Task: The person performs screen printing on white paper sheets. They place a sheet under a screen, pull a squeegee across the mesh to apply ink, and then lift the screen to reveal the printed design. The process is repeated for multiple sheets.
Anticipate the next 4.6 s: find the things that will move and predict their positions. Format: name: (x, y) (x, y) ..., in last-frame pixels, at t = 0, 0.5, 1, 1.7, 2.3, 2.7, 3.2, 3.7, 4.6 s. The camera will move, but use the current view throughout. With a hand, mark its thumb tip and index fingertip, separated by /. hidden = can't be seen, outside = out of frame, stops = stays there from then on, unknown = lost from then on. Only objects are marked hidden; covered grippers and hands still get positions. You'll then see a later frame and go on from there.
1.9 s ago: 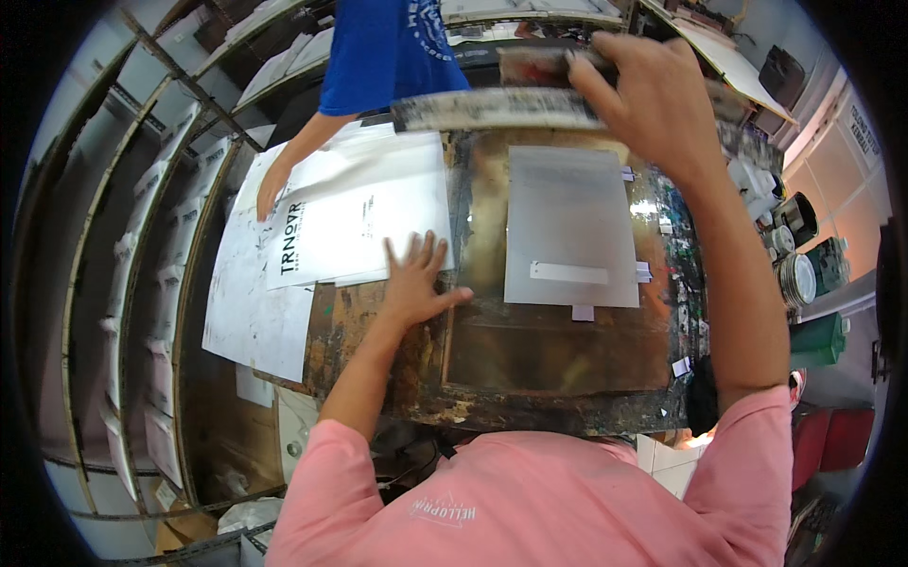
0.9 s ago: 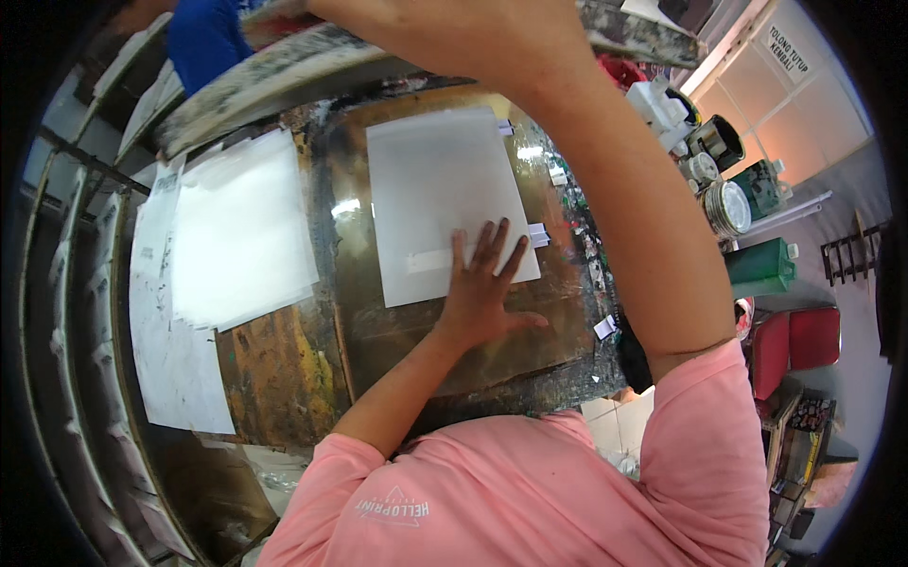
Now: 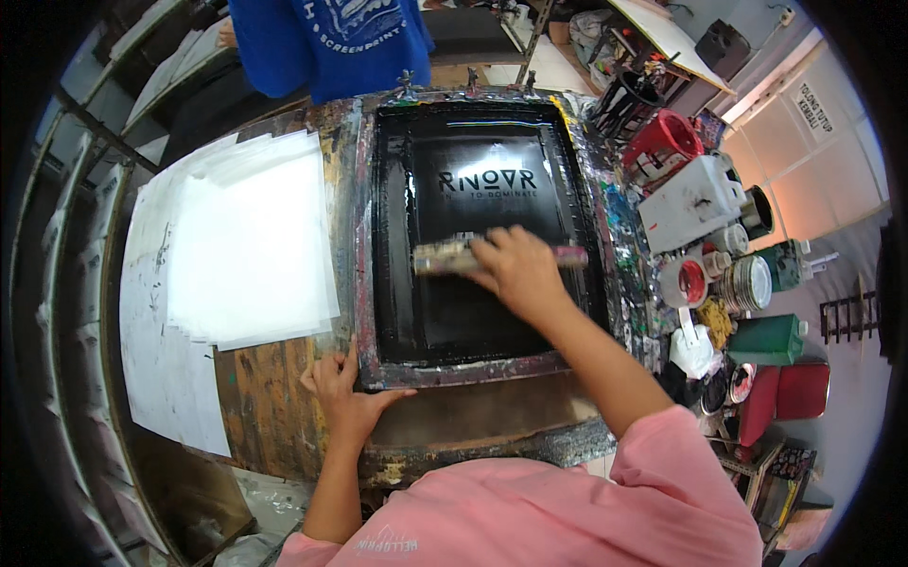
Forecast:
ink-stained screen printing frame: (482, 234) (478, 234) (490, 239) (508, 76) (431, 168) (446, 152) (412, 84) (472, 120) (479, 239)
wooden squeegee: (499, 257) (487, 130) (529, 329) (570, 9) (530, 78) (541, 69) (527, 56) (511, 43) (489, 193)
translucent white printing sheet: hidden hidden hidden (483, 249) (307, 279) (223, 262) (223, 262) (223, 262) hidden
left hand: (411, 394)/(357, 339) (414, 398)/(341, 343) (410, 381)/(343, 326) (406, 160)/(398, 152) (200, 319)/(205, 323) (364, 339)/(321, 268) (573, 390)/(553, 301) (501, 316)/(435, 245) (414, 400)/(357, 348)
right hand: (474, 275)/(477, 246) (454, 143)/(468, 127) (492, 343)/(515, 316) outside/(590, 27) (531, 74)/(570, 62) (519, 65)/(555, 39) (512, 31)/(566, 63) (512, 11)/(581, 97) (462, 209)/(470, 185)

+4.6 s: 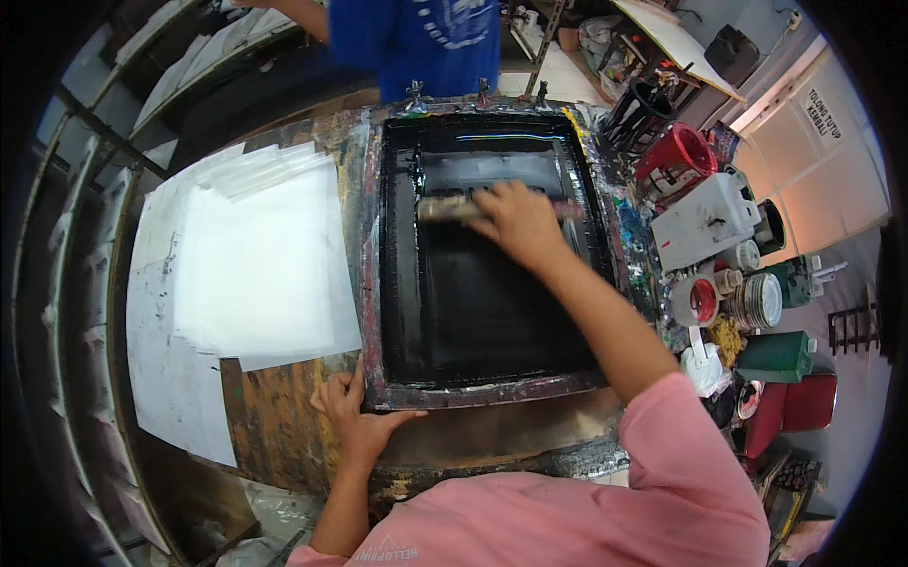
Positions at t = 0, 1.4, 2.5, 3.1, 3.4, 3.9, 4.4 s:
ink-stained screen printing frame: (490, 255) (500, 160) (464, 201) (460, 150) (498, 130) (503, 258) (492, 252)
wooden squeegee: (499, 208) (584, 71) (562, 114) (421, 41) (516, 231) (553, 330) (510, 294)
translucent white printing sheet: hidden (500, 271) (228, 276) (228, 276) (228, 276) (228, 276) hidden
translucent white printing sheet: hidden hidden hidden (485, 269) (492, 266) (487, 398) hidden
left hand: (421, 417)/(365, 365) (409, 190)/(402, 185) (307, 345)/(255, 305) (574, 411)/(560, 325) (576, 415)/(571, 329) (392, 376)/(326, 311) (415, 413)/(364, 357)
right hand: (472, 225)/(480, 200) (533, 45)/(585, 47) (541, 92)/(584, 65) (557, 45)/(609, 131) (568, 31)/(624, 123) (505, 349)/(531, 298) (483, 313)/(485, 281)

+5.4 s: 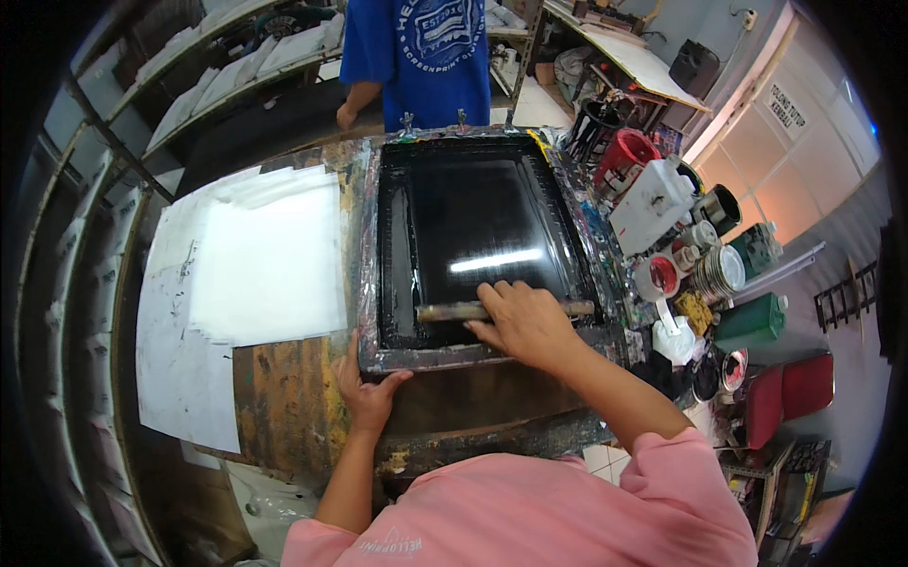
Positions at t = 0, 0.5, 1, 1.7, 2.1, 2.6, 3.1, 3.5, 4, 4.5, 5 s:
ink-stained screen printing frame: (480, 244) (452, 165) (428, 105) (440, 177) (432, 135) (419, 123) (480, 244) (474, 249) (474, 252) (481, 241) (448, 120)
wooden squeegee: (505, 309) (496, 114) (444, 59) (483, 121) (411, 86) (395, 76) (508, 321) (487, 272) (468, 167) (512, 314) (492, 76)
translucent white printing sheet: hidden (480, 269) (454, 258) (251, 280) (251, 280) (251, 280) (251, 280) (251, 280) hidden hidden hidden
translucent white printing sheet: hidden hidden hidden hidden (477, 245) (508, 242) hidden hidden hidden hidden (480, 260)
left hand: (412, 372)/(355, 331) (393, 209)/(385, 201) (360, 202)/(357, 206) (361, 351)/(319, 291) (541, 380)/(515, 302) (559, 376)/(542, 301) (412, 372)/(360, 323) (413, 398)/(364, 345) (412, 400)/(352, 347) (407, 362)/(350, 315) (410, 191)/(400, 178)
right hand: (474, 327)/(491, 304) (457, 105)/(503, 102) (458, 49)/(489, 56) (471, 120)/(498, 93) (457, 78)/(508, 115) (438, 50)/(507, 92) (477, 339)/(490, 320) (464, 288)/(466, 262) (440, 176)/(453, 166) (475, 327)/(496, 302) (461, 69)/(506, 79)

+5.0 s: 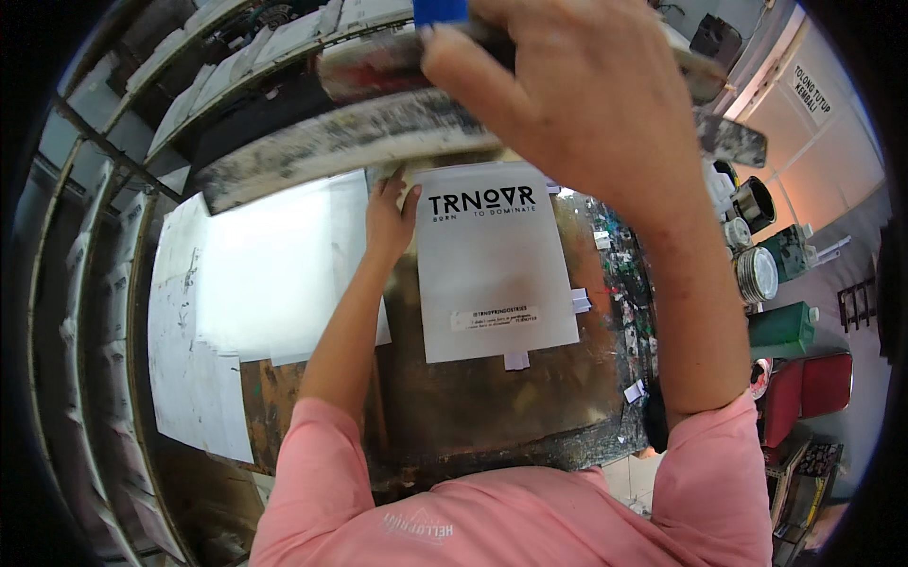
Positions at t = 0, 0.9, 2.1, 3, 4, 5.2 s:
ink-stained screen printing frame: (433, 125) (426, 182) (431, 113) (482, 252) (492, 248) (411, 174)
wooden squeegee: (490, 60) (489, 109) (497, 44) (497, 228) (528, 334) (476, 94)
translucent white printing sheet: (494, 262) (295, 292) (224, 318) (224, 318) hidden hidden
translucent white printing sheet: hidden hidden (508, 269) hidden hidden (346, 304)
left hand: (415, 186)/(403, 172) (208, 338)/(202, 342) (565, 360)/(544, 285) (427, 408)/(371, 351) (411, 375)/(345, 329) (242, 325)/(246, 328)
right hand: (443, 53)/(511, 62) (468, 115)/(522, 95) (420, 7)/(491, 44) (474, 245)/(477, 222) (485, 344)/(510, 320) (476, 101)/(516, 64)

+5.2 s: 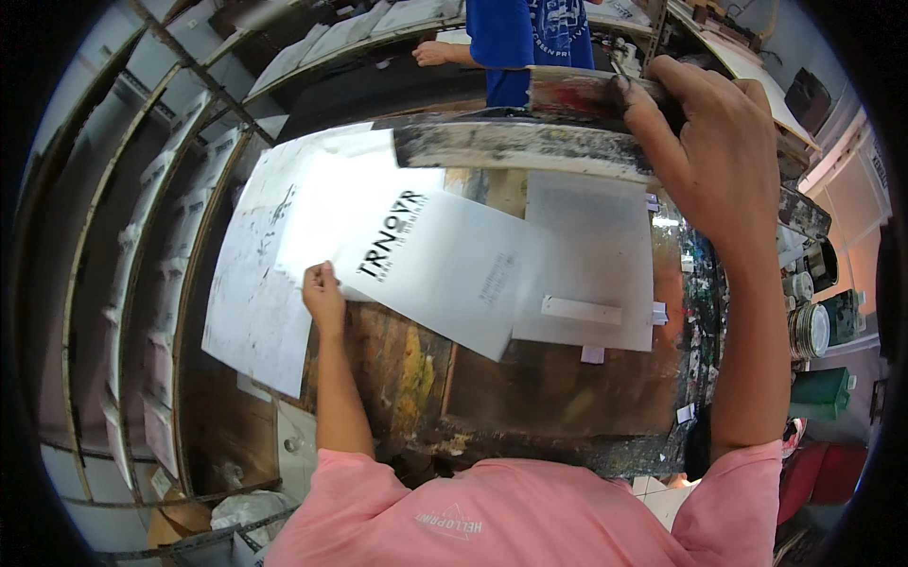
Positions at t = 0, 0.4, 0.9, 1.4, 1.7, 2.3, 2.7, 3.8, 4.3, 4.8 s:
ink-stained screen printing frame: (567, 149) (577, 178) (605, 132) (604, 121) (600, 227) (577, 253) (582, 255) (617, 117) (576, 113) (581, 159)
wooden squeegee: (631, 99) (640, 132) (600, 81) (630, 79) (634, 287) (591, 219) (591, 136) (662, 72) (645, 66) (651, 120)
translucent white printing sheet: (443, 266) (342, 224) (342, 224) (342, 224) (342, 224) hidden hidden hidden hidden hidden
translucent white printing sheet: hidden hidden (584, 264) (599, 257) (570, 346) hidden hidden (598, 251) (554, 251) (344, 246)
left hand: (326, 265)/(328, 269) (403, 293)/(373, 247) (633, 397)/(630, 314) (642, 373)/(635, 293) (489, 319)/(435, 254) (490, 388)/(449, 325) (493, 389)/(436, 326) (521, 173)/(514, 159) (448, 204)/(445, 211) (351, 252)/(319, 232)
right hand: (636, 104)/(662, 84) (627, 119)/(652, 97) (621, 60)/(671, 125) (609, 31)/(672, 105) (588, 305)/(614, 261) (564, 230)/(574, 211) (561, 138)/(576, 132) (625, 53)/(660, 72) (644, 61)/(669, 66) (637, 114)/(669, 119)

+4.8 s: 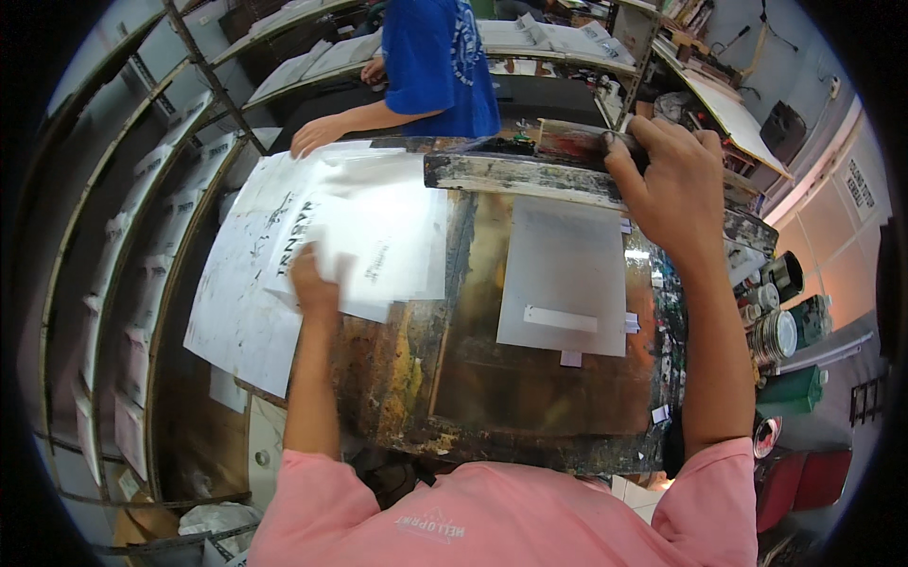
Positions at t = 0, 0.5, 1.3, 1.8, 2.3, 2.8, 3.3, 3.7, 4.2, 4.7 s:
ink-stained screen printing frame: (567, 177) (578, 134) (589, 245) (557, 271) (555, 275) (591, 263) (584, 143) (585, 131) (559, 190) (585, 162)
wooden squeegee: (624, 147) (576, 97) (613, 284) (573, 294) (570, 186) (601, 328) (562, 95) (589, 124) (614, 156) (632, 130)
translucent white printing sheet: (348, 248) (509, 200) (509, 200) (509, 200) hidden hidden hidden hidden hidden hidden
translucent white printing sheet: hidden (551, 271) (566, 344) hidden hidden hidden (573, 273) (544, 255) (338, 248) (434, 205)
left hand: (346, 259)/(316, 238) (603, 395)/(598, 319) (481, 316)/(438, 255) (473, 390)/(440, 334) (473, 390)/(429, 325) (484, 339)/(435, 285) (509, 195)/(506, 181) (440, 190)/(434, 192) (285, 228)/(262, 225) (590, 391)/(579, 316)
right hand: (613, 142)/(639, 147) (592, 111)/(632, 138) (573, 288)/(594, 262) (548, 305)/(558, 282) (542, 188)/(558, 182) (564, 333)/(590, 313) (600, 93)/(637, 135) (608, 87)/(643, 125) (605, 159)/(635, 155) (605, 100)/(640, 147)

